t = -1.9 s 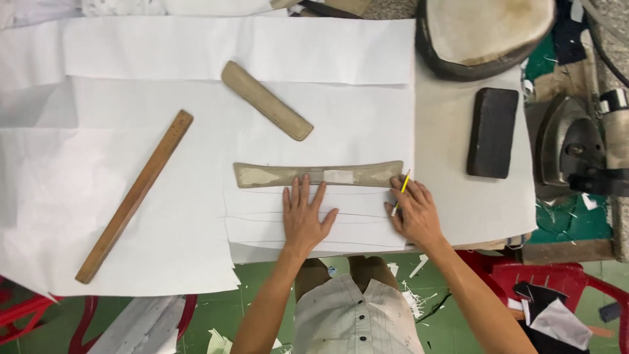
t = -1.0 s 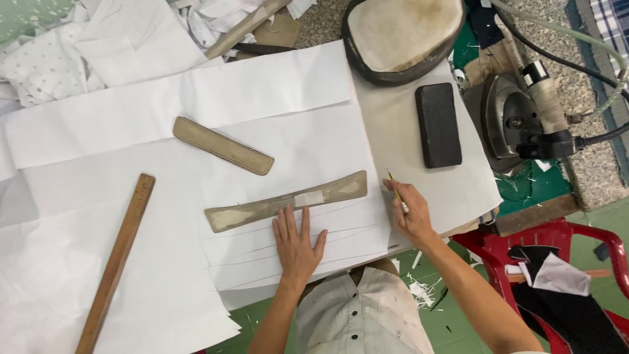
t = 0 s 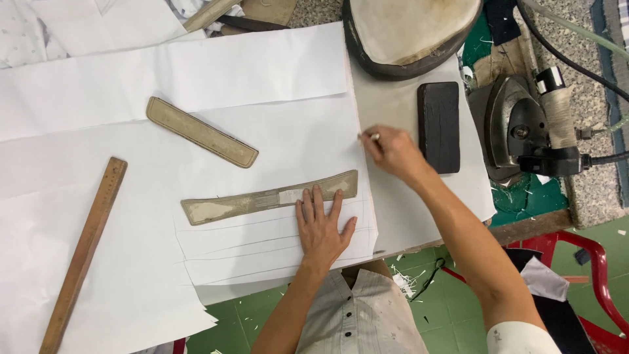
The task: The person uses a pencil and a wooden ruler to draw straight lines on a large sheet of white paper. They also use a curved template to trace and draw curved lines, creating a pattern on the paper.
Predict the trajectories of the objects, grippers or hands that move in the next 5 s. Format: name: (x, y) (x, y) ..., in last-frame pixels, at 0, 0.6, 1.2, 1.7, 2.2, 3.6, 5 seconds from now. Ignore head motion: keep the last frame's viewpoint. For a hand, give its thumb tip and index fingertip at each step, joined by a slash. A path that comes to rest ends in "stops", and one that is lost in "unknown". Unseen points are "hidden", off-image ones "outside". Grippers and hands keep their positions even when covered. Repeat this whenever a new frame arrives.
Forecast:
yellow and black pencil: (370, 138) (275, 186) (389, 200) (265, 229) (422, 208) (217, 211) (199, 237)
wooden ruler: (85, 256) (85, 256) (85, 256) (85, 256) (85, 256) (61, 249) (78, 241)
left hand: (355, 218)/(339, 192) (350, 216)/(339, 200) (306, 203)/(336, 195) (292, 185)/(338, 188) (294, 186)/(339, 190) (128, 240)/(132, 226) (111, 209)/(100, 195)
right hand: (363, 143)/(364, 144) (270, 190)/(268, 186) (386, 200)/(381, 200) (251, 225)/(255, 232) (420, 207)/(419, 207) (200, 215)/(208, 203) (189, 238)/(193, 235)

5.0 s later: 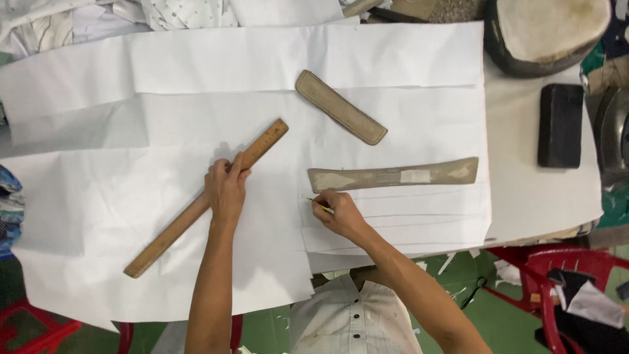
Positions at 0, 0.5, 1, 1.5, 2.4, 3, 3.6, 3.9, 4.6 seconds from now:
yellow and black pencil: (321, 206) (456, 151) (449, 145) (446, 146) (451, 169) (384, 159) (295, 177) (296, 178) (329, 206)
long curved collar template: (393, 176) (390, 176) (387, 177) (380, 178) (387, 175) (375, 175) (368, 178) (367, 179) (382, 177)
left hand: (246, 170)/(239, 156) (372, 205)/(357, 186) (375, 201)/(351, 182) (373, 200)/(340, 183) (369, 201)/(349, 182) (358, 185)/(326, 179) (355, 183)/(322, 177) (355, 181)/(322, 178) (328, 183)/(355, 182)
right hand: (314, 206)/(315, 205) (430, 171)/(445, 146) (418, 178)/(438, 145) (411, 180)/(436, 147) (431, 180)/(435, 164) (390, 162)/(397, 162) (291, 180)/(296, 178) (293, 181)/(296, 180) (320, 207)/(317, 203)

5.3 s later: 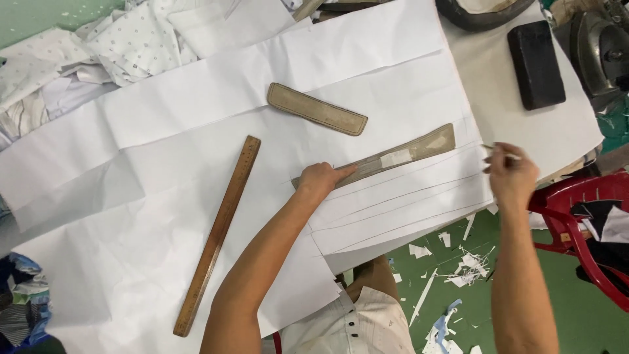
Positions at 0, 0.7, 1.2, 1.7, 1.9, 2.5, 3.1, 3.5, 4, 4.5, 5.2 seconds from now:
yellow and black pencil: (501, 151) (470, 181) (508, 143) (374, 134) (337, 106) (484, 135) (466, 138) (467, 140) (476, 135) (485, 124) (442, 90)
long curved collar template: (375, 163) (377, 177) (382, 178) (383, 153) (387, 153) (382, 152) stops
short tan cuff template: (317, 109) (317, 109) (317, 109) (325, 125) (313, 112) (332, 73) stops
large white paper sheet: (251, 185) (248, 201) (256, 195) stops
left hand: (322, 180)/(355, 168) (308, 246)/(279, 233) (403, 199)/(383, 181) (399, 178)/(378, 162) (399, 178)/(378, 160) (396, 179)/(375, 160) (399, 176)/(375, 156) (399, 177)/(375, 155) (399, 177)/(376, 155) (466, 155)/(446, 131) (462, 151)/(447, 133)
right hand: (495, 149)/(494, 147) (455, 193)/(463, 171) (492, 154)/(495, 137) (371, 156)/(368, 139) (342, 122)/(336, 117) (474, 146)/(472, 128) (456, 159)/(455, 141) (456, 160)/(456, 143) (464, 154)/(464, 132) (483, 122)/(483, 125) (438, 92)/(432, 92)

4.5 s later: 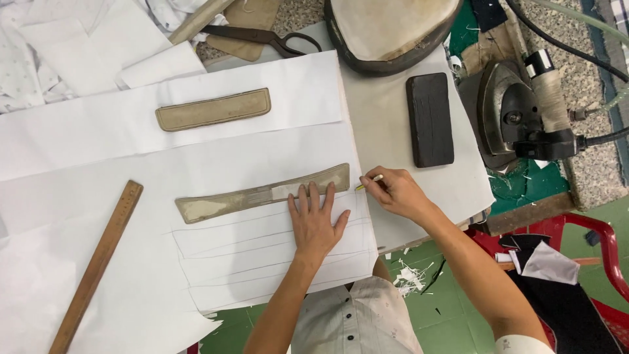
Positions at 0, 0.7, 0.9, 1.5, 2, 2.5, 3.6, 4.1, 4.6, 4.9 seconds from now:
yellow and black pencil: (369, 183) (313, 150) (276, 176) (380, 194) (381, 202) (382, 209) (220, 203) (216, 205) (200, 233) (200, 232)
wooden ruler: (95, 269) (95, 269) (95, 269) (95, 269) (95, 269) (95, 269) (64, 255) (72, 247) (81, 242) (83, 241)
left hand: (349, 211)/(333, 184) (345, 207)/(334, 186) (348, 207)/(335, 193) (309, 192)/(333, 180) (285, 185)/(330, 183) (282, 183)/(334, 182) (126, 240)/(131, 230) (131, 237)/(138, 223) (132, 233)/(142, 219) (133, 233)/(143, 218)
right hand: (365, 181)/(367, 183) (305, 153)/(305, 149) (273, 177)/(271, 175) (379, 200)/(374, 187) (254, 220)/(260, 229) (380, 211)/(378, 205) (204, 208)/(216, 196) (199, 209)/(212, 196) (192, 233)/(197, 230) (193, 232)/(197, 230)

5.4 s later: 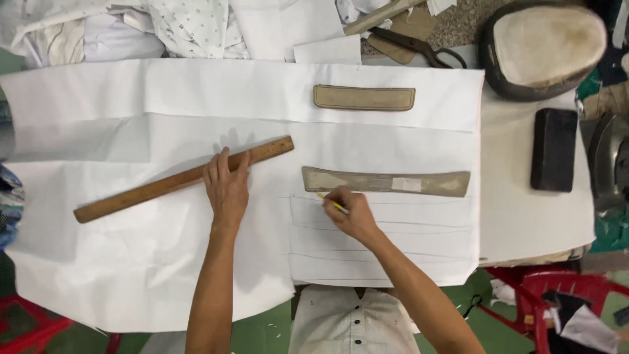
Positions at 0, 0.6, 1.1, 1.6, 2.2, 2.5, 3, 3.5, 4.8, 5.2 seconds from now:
yellow and black pencil: (333, 204) (443, 157) (441, 165) (432, 182) (435, 181) (425, 165) (353, 171) (286, 177) (321, 203) (477, 225)
long curved collar template: (385, 183) (372, 183) (370, 183) (375, 182) (377, 181) (373, 182) (371, 183) (370, 184) (376, 183) (377, 180)
left hand: (243, 168)/(245, 153) (355, 205)/(333, 186) (354, 206)/(332, 185) (355, 206)/(334, 186) (353, 204)/(335, 185) (350, 186)/(330, 184) (355, 183)/(312, 175) (354, 185)/(316, 178) (324, 182)/(353, 183) (321, 190)/(348, 176)
right hand: (325, 204)/(325, 199) (409, 185)/(434, 156) (407, 192)/(432, 164) (409, 191)/(421, 181) (413, 191)/(424, 179) (416, 165)/(415, 166) (345, 173)/(351, 171) (281, 178)/(284, 177) (313, 201)/(312, 198) (468, 222)/(471, 210)

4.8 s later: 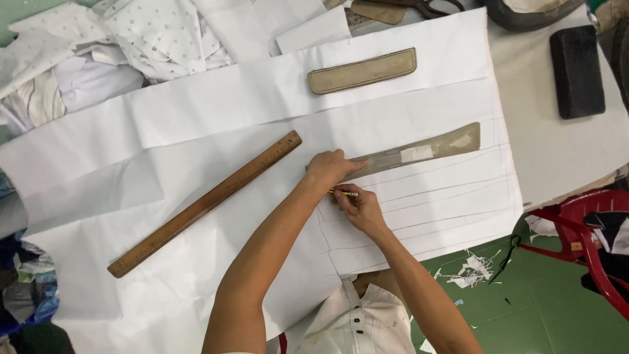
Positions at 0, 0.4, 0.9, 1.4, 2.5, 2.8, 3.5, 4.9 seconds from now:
yellow and black pencil: (343, 193) (511, 174) (487, 198) (544, 149) (501, 144) (500, 143) (526, 129) (605, 126)
long curved collar template: (394, 158) (393, 155) (394, 172) (399, 172) (413, 148) (409, 148) stops
large white paper sheet: (273, 187) (273, 187) (271, 209) (283, 205) stops
left hand: (341, 171)/(370, 164) (338, 180)/(362, 158) (327, 234)/(299, 216) (433, 198)/(414, 177) (442, 176)/(423, 153) (439, 177)/(422, 152) (495, 161)/(481, 137) (473, 155)/(476, 143)
right hand: (335, 193)/(332, 190) (502, 173)/(501, 160) (465, 216)/(477, 189) (531, 159)/(533, 142) (487, 160)/(488, 145) (486, 159)/(487, 143) (523, 127)/(520, 130) (599, 127)/(597, 123)

